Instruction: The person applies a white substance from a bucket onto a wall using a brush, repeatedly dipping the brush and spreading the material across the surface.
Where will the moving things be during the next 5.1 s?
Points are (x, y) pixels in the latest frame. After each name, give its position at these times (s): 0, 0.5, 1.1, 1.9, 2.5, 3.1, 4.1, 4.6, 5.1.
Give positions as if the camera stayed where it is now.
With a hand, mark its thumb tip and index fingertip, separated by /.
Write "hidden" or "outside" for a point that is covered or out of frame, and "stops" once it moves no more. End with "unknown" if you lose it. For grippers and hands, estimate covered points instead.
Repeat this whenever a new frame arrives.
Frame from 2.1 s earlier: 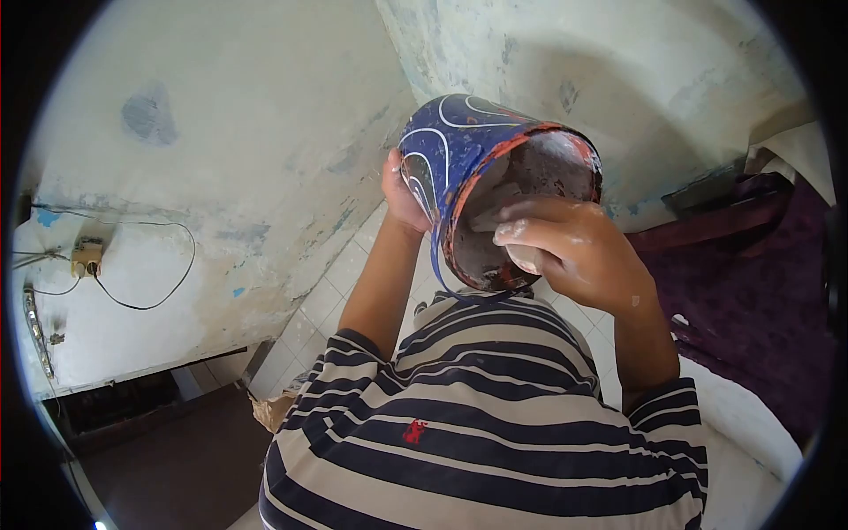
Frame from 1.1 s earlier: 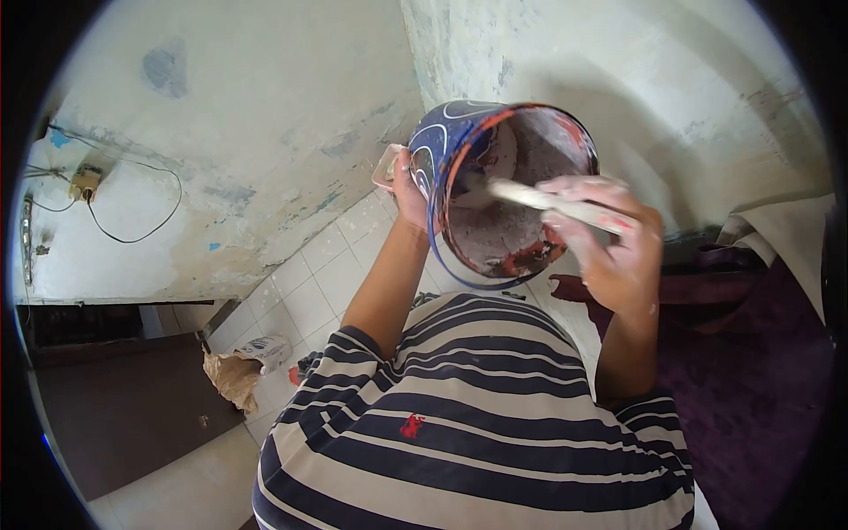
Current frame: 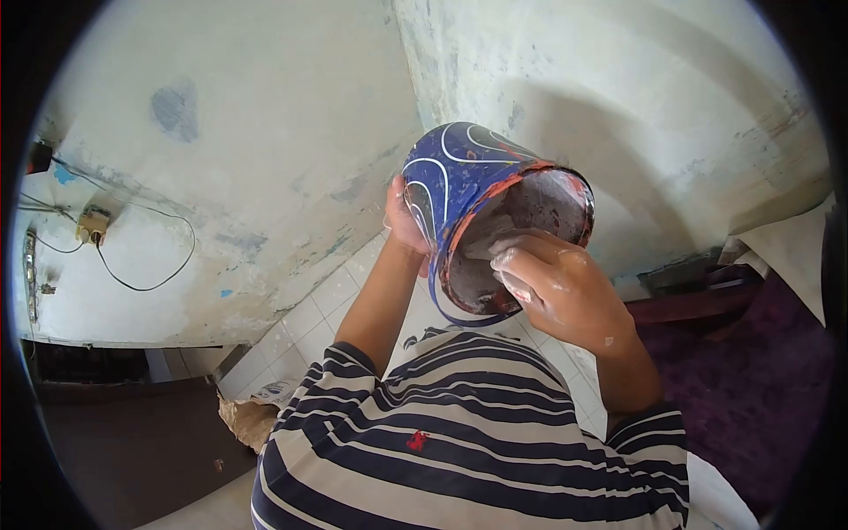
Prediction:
blue paint bucket: (493, 215) (462, 231) (465, 218) (495, 199) (485, 201) (490, 200) (494, 206) stops
white paintbrush: (513, 269) (446, 267) (453, 252) (641, 202) hidden (683, 115) hidden hidden (762, 82)
left hand: (390, 170)/(434, 158) (359, 186)/(414, 165) (368, 185)/(413, 170) (416, 193)/(475, 185) (406, 192)/(473, 189) (406, 197)/(473, 193) (413, 205)/(476, 198) stops
right hand: (511, 281)/(507, 273) (453, 270)/(437, 254) (478, 274)/(477, 260) (680, 250)/(689, 230) unknown

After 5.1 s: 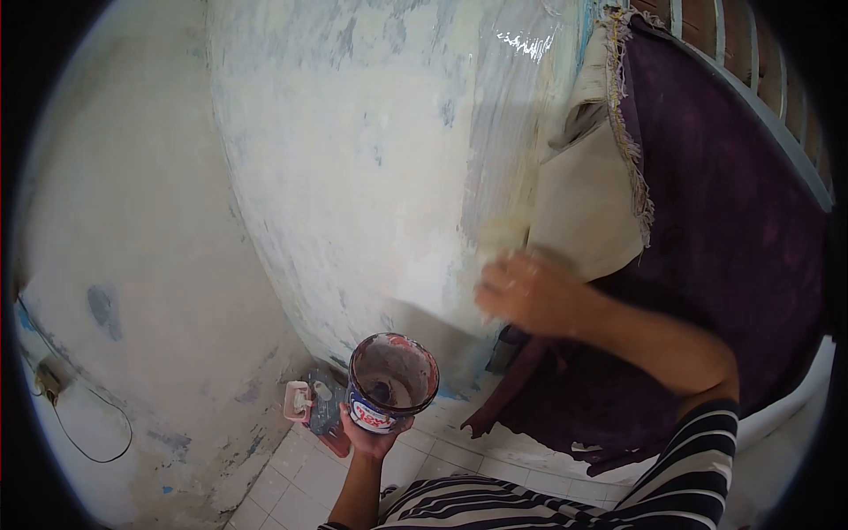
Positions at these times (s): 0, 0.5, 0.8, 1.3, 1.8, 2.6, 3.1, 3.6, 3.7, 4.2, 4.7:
white paintbrush: (498, 260) (554, 19) (502, 279) (512, 185) (652, 33) (544, 226) (545, 239) (460, 333) (499, 279) (450, 327) (472, 296)
right hand: (498, 287)/(495, 279) (563, 54)/(569, 47) (515, 300)/(506, 296) (499, 236)/(499, 227) (625, 51)/(618, 36) (540, 257)/(532, 248) (542, 253)/(531, 242) (467, 343)/(460, 335) (498, 294)/(490, 283) (455, 338)/(446, 331) (471, 313)/(460, 301)

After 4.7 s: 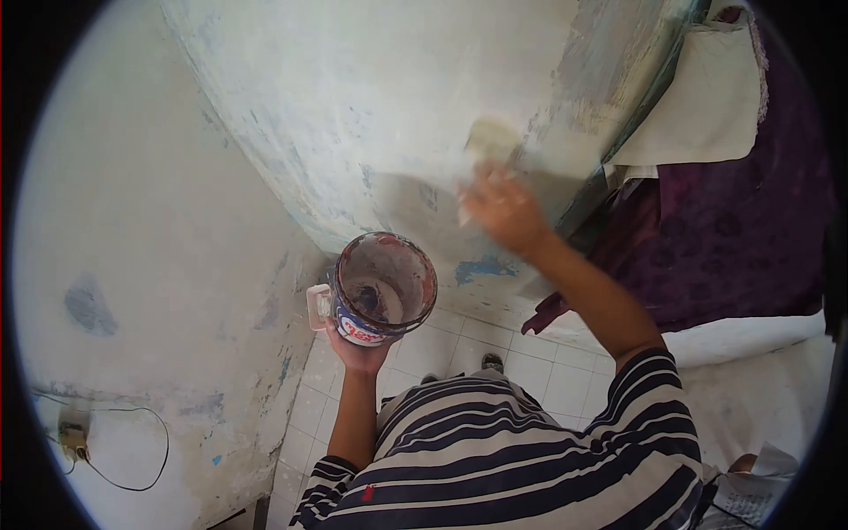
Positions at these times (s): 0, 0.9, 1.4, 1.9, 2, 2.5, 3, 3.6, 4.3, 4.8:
blue paint bucket: (383, 289) (383, 289) (381, 289) (377, 289) (376, 289) (377, 291) (383, 298) (359, 292) (353, 288) (346, 263)
white paintbrush: (485, 162) (505, 82) (435, 184) (460, 152) (447, 167) (489, 150) (394, 307) (353, 325) (341, 301) (395, 213)
left hand: (323, 313)/(362, 286) (324, 319)/(355, 285) (324, 328)/(358, 290) (325, 325)/(356, 289) (323, 323)/(354, 287) (320, 319)/(346, 286) (297, 310)/(325, 275) (257, 307)/(290, 266) (267, 310)/(294, 270) (285, 301)/(310, 260)
right hand: (485, 188)/(467, 170) (496, 85)/(478, 74) (437, 190)/(427, 183) (462, 171)/(447, 164) (454, 173)/(439, 166) (506, 160)/(504, 146) (420, 322)/(405, 317) (364, 329)/(346, 324) (358, 300)/(347, 292) (435, 211)/(432, 192)

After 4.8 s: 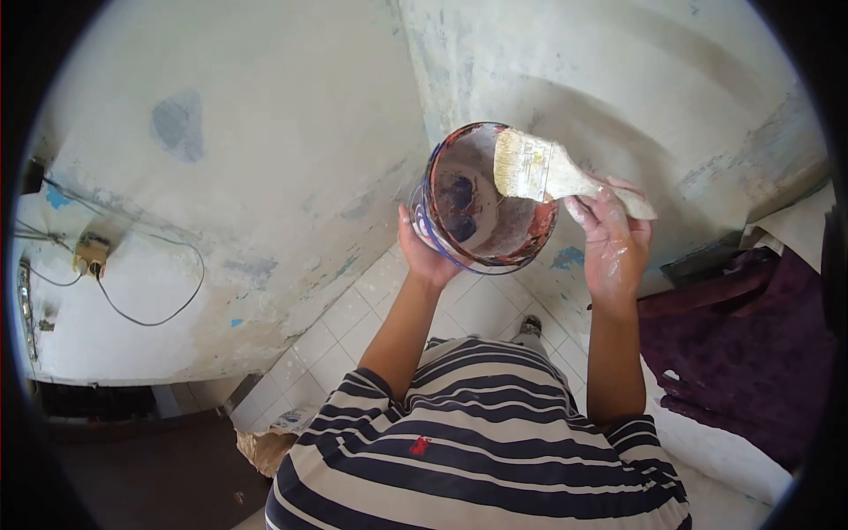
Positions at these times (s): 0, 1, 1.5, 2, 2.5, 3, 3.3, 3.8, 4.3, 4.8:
blue paint bucket: (484, 199) (475, 219) (471, 219) (470, 220) stops
white paintbrush: (563, 176) (610, 172) (613, 172) (689, 119) (768, 110) (685, 117) (673, 92) (679, 34) (593, 77) (595, 59)
left hand: (404, 204)/(450, 178) (406, 224)/(452, 198) (403, 223)/(446, 200) (402, 224)/(444, 200) (401, 225)/(443, 200) (401, 225)/(446, 199) (402, 224)/(446, 199) (402, 226)/(444, 204) stops
right hand: (602, 195)/(605, 177) (607, 191)/(602, 181) (610, 187)/(608, 176) (674, 145)/(671, 132) (743, 125)/(743, 113) (682, 125)/(675, 111) (656, 118)/(654, 104) (651, 51)/(649, 40) (589, 92)/(584, 84) (587, 95)/(577, 83)

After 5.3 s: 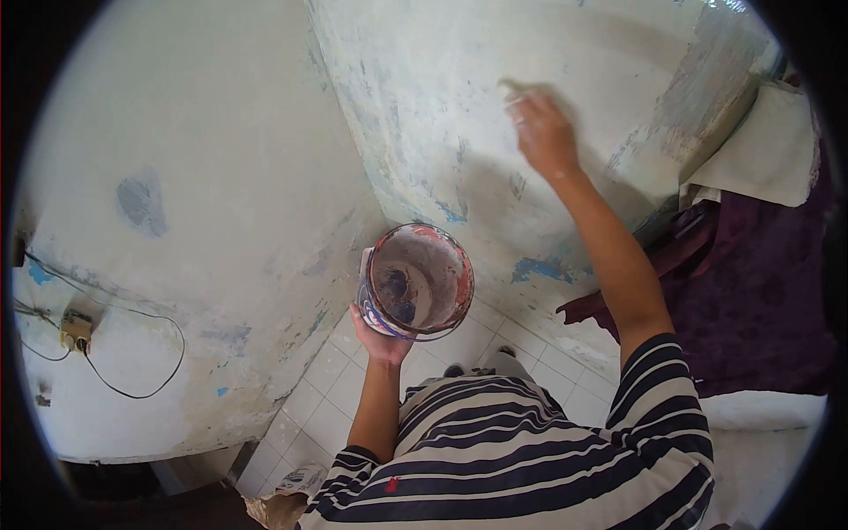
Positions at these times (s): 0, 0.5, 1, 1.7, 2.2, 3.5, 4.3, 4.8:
blue paint bucket: (415, 281) (455, 277) (490, 271) (525, 273) (510, 274) (466, 269) (444, 282) (439, 279)
white paintbrush: (514, 102) (505, 288) (531, 305) (546, 288) (583, 308) (652, 134) (562, 185) (621, 139)
left hand: (352, 301)/(387, 272) (380, 278)/(413, 251) (391, 261)/(430, 230) (423, 268)/(462, 232) (426, 264)/(452, 240) (410, 278)/(442, 253) (388, 290)/(422, 270) (381, 286)/(415, 265)
right hand: (518, 120)/(507, 115) (530, 300)/(528, 294) (534, 315)/(522, 307) (549, 295)/(539, 286) (589, 315)/(589, 310) (633, 167)/(636, 160) (555, 210)/(548, 200) (597, 166)/(593, 149)

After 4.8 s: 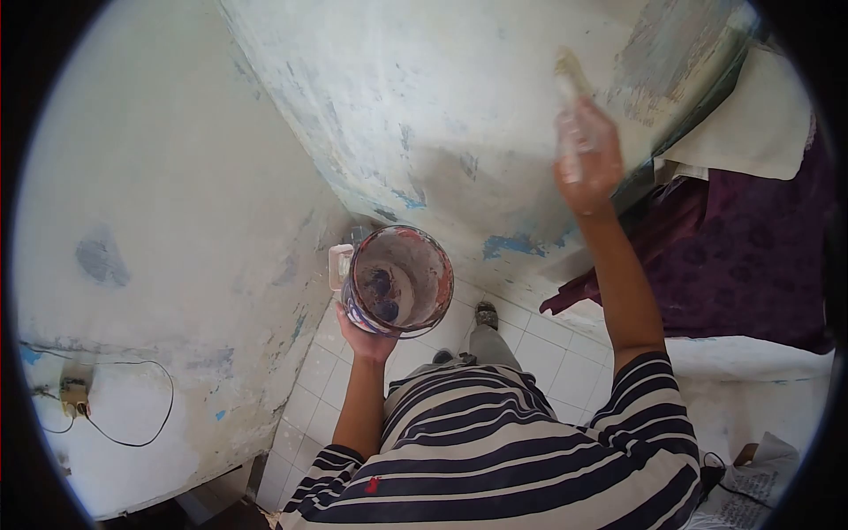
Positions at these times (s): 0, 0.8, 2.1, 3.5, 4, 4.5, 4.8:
blue paint bucket: (398, 281) hidden (398, 281) (448, 280) (463, 286) (468, 301) (460, 279)
white paintbrush: (574, 106) (483, 192) (499, 202) (558, 209) (617, 150) (613, 277) (618, 322)
right hand: (549, 141)/(541, 122) (482, 210)/(468, 201) (502, 217)/(492, 207) (555, 230)/(547, 218) (617, 180)/(605, 164) (631, 290)/(652, 280) (636, 340)/(663, 330)

